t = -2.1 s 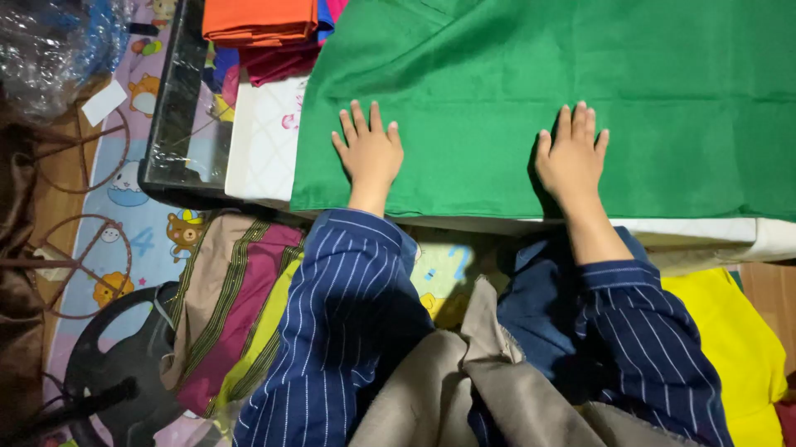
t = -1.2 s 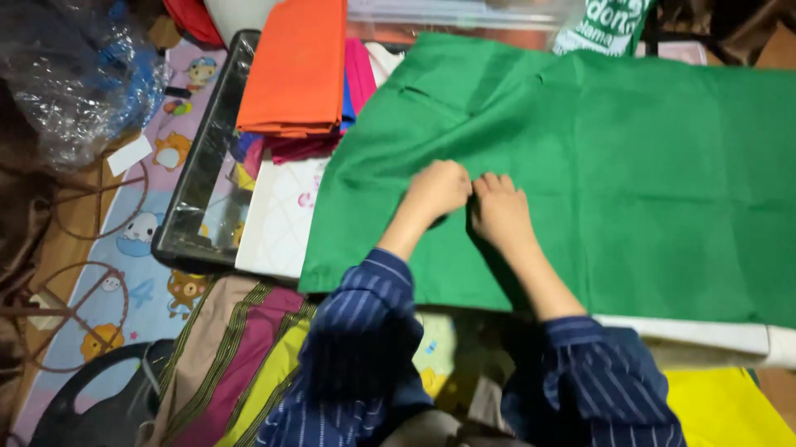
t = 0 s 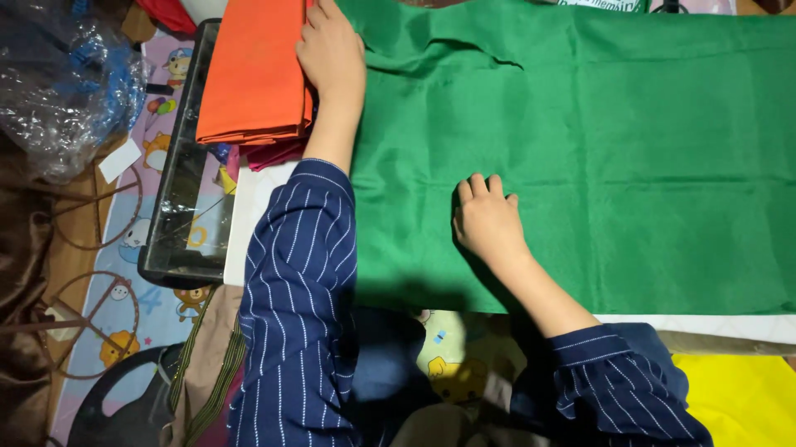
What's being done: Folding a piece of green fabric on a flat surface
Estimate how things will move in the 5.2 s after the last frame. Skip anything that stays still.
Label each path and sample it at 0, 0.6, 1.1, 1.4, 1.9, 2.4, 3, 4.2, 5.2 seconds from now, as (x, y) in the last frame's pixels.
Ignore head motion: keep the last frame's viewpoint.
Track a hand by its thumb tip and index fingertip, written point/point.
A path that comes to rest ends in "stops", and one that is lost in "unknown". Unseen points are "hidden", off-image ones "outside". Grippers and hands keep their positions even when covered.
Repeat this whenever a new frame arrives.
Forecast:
green fabric: (585, 164) (584, 172) (568, 168) (570, 166) (563, 128) (571, 123) (576, 118) (579, 125) (545, 139)
left hand: (334, 26)/(317, 7) (422, 154)/(401, 127) (471, 331)/(466, 253) (418, 272)/(430, 253) (417, 167)/(422, 156) (428, 194)/(447, 146) (466, 217)/(480, 192) (410, 135)/(408, 131) (503, 261)/(487, 211)
right hand: (461, 210)/(470, 191) (459, 222)/(464, 194) (483, 238)/(476, 213) (474, 248)/(472, 214) (523, 192)/(512, 168) (534, 183)/(521, 160) (579, 205)/(565, 193) (594, 131)/(591, 119) (488, 204)/(479, 187)

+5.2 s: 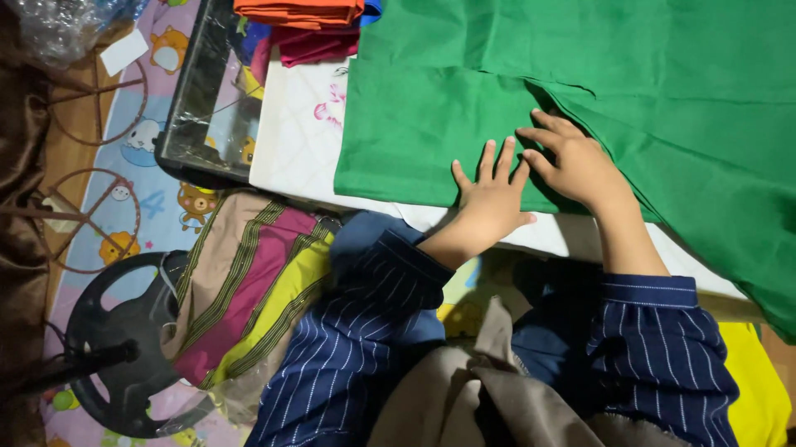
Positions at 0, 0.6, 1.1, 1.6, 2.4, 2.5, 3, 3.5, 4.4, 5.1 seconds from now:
green fabric: (609, 89) (615, 104) (623, 111) (641, 126) (644, 130) (648, 125) (650, 113) (638, 122) (633, 160) (619, 166)
left hand: (532, 218)/(524, 163) (466, 131)/(463, 94) (474, 143)/(490, 101) (507, 174)/(516, 136) (511, 179)/(519, 135) (511, 179)/(518, 134) (507, 181)/(518, 136) (564, 234)/(578, 194) (580, 268)/(598, 224) (570, 268)/(612, 257)
right hand: (530, 155)/(522, 136) (519, 151)/(524, 115) (511, 159)/(516, 124) (661, 171)/(707, 155) (710, 201)/(729, 176) (761, 196)/(753, 187) (768, 149)/outside (628, 234)/(630, 197) (732, 250)/(746, 249) (777, 294)/outside

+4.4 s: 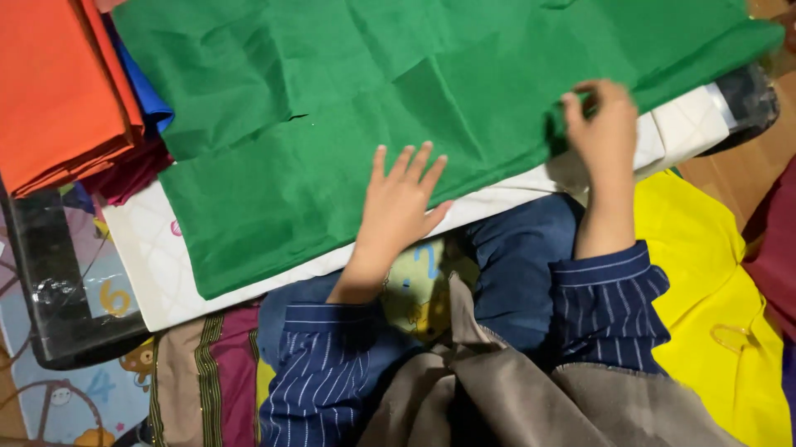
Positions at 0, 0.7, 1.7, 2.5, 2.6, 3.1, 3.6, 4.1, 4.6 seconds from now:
green fabric: (435, 77) (439, 83) (454, 86) (459, 83) (454, 84) (439, 75) (434, 70) (429, 77) (423, 84)
left hand: (449, 201)/(439, 154) (451, 201)/(477, 170) (470, 202)/(483, 176) (469, 202)/(489, 173) (470, 202)/(487, 173) (415, 161)/(424, 120) (311, 152)/(286, 121) (201, 190)/(158, 200) (163, 146)/(122, 99)
right hand: (570, 100)/(580, 92) (641, 108)/(669, 81) (676, 125)/(720, 108) (547, 108)/(551, 68) (495, 131)/(484, 90) (465, 118)/(471, 75) (360, 144)/(353, 101) (334, 191)/(322, 156) (338, 197)/(326, 165)

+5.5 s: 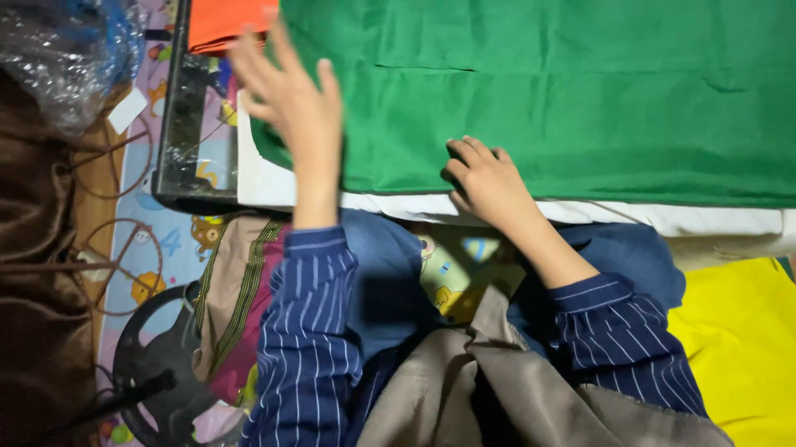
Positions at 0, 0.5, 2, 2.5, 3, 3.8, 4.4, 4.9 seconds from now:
green fabric: (547, 75) (555, 78) (561, 86) (553, 55) (548, 56) (535, 70) (537, 83) (558, 78)
left hand: (324, 70)/(275, 19) (511, 139)/(508, 98) (601, 165)/(599, 143) (670, 155)/(689, 114) (671, 156)/(689, 113) (668, 152)/(686, 114) (536, 207)/(568, 170) (480, 158)/(480, 159)
right hand: (454, 190)/(453, 166) (524, 137)/(537, 96) (766, 158)/(774, 136) (729, 129)/(734, 98) outside outside (683, 182)/(698, 151) (590, 171)/(581, 162)

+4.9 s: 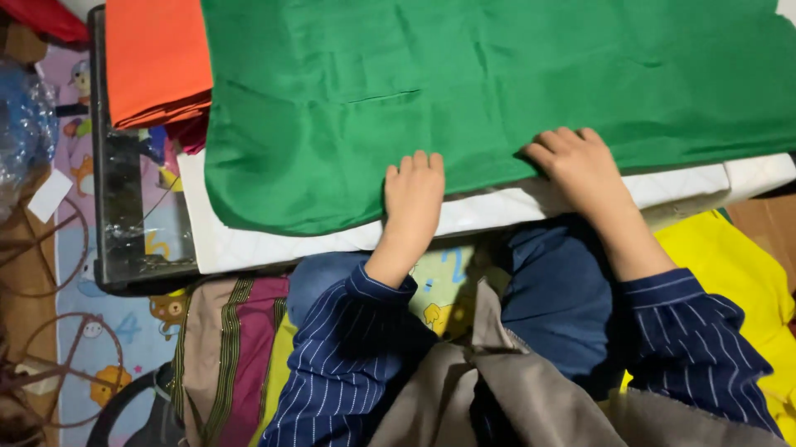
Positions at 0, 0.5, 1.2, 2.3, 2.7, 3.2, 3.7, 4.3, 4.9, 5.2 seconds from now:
green fabric: (491, 81) (496, 94) (507, 62) (489, 67) (482, 85) (496, 91) (494, 90) (495, 91) (500, 90) (504, 87)
left hand: (434, 167)/(435, 168) (398, 225)/(405, 220) (390, 88)/(393, 74) (418, 163)/(420, 136) (388, 131)/(373, 113) (353, 138)/(343, 132) (343, 143)/(312, 97) (341, 139)/(311, 109) (378, 147)/(357, 115) (300, 148)/(275, 122)
right hand: (539, 162)/(529, 155) (609, 185)/(584, 163) (599, 51)/(590, 37) (458, 180)/(446, 159) (456, 139)/(448, 131) (455, 96)/(457, 93) (454, 85)/(456, 80) (384, 148)/(384, 107) (380, 159)/(374, 120) (382, 156)/(375, 117)

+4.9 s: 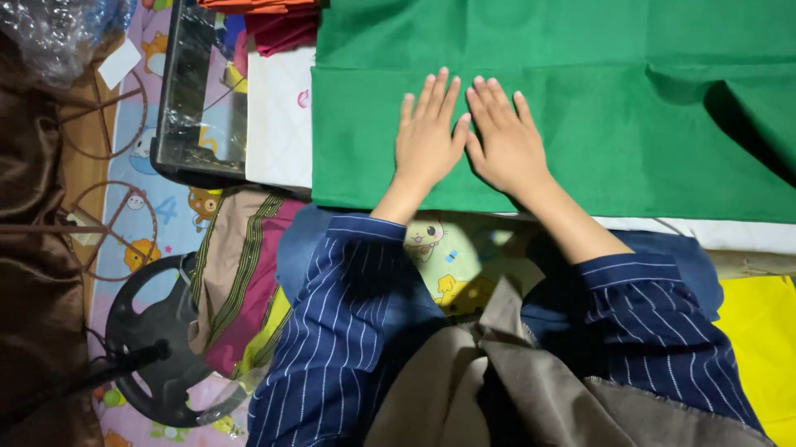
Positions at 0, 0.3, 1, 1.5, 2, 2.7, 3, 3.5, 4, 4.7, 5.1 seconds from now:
green fabric: (628, 84) (632, 81) (633, 77) (624, 73) (620, 67) (570, 79) (571, 88) (565, 108) (562, 119) (579, 110) (571, 115)
left hand: (465, 119)/(453, 78) (383, 101)/(365, 68) (341, 98)/(310, 94) (371, 72)/(390, 46) (303, 32)/outside (493, 119)/(510, 80) (536, 105)/(547, 60) (530, 104)/(506, 99) (534, 132)/(544, 86) (586, 163)/(597, 118) (592, 164)/(601, 115)
right hand: (467, 132)/(472, 88) (470, 129)/(474, 85) (450, 221)/(451, 170) (451, 216)/(441, 169) (474, 178)/(457, 151) (478, 176)/(486, 163) (610, 140)/(619, 89) (764, 161)/(750, 111) outside (664, 118)/(675, 83) outside

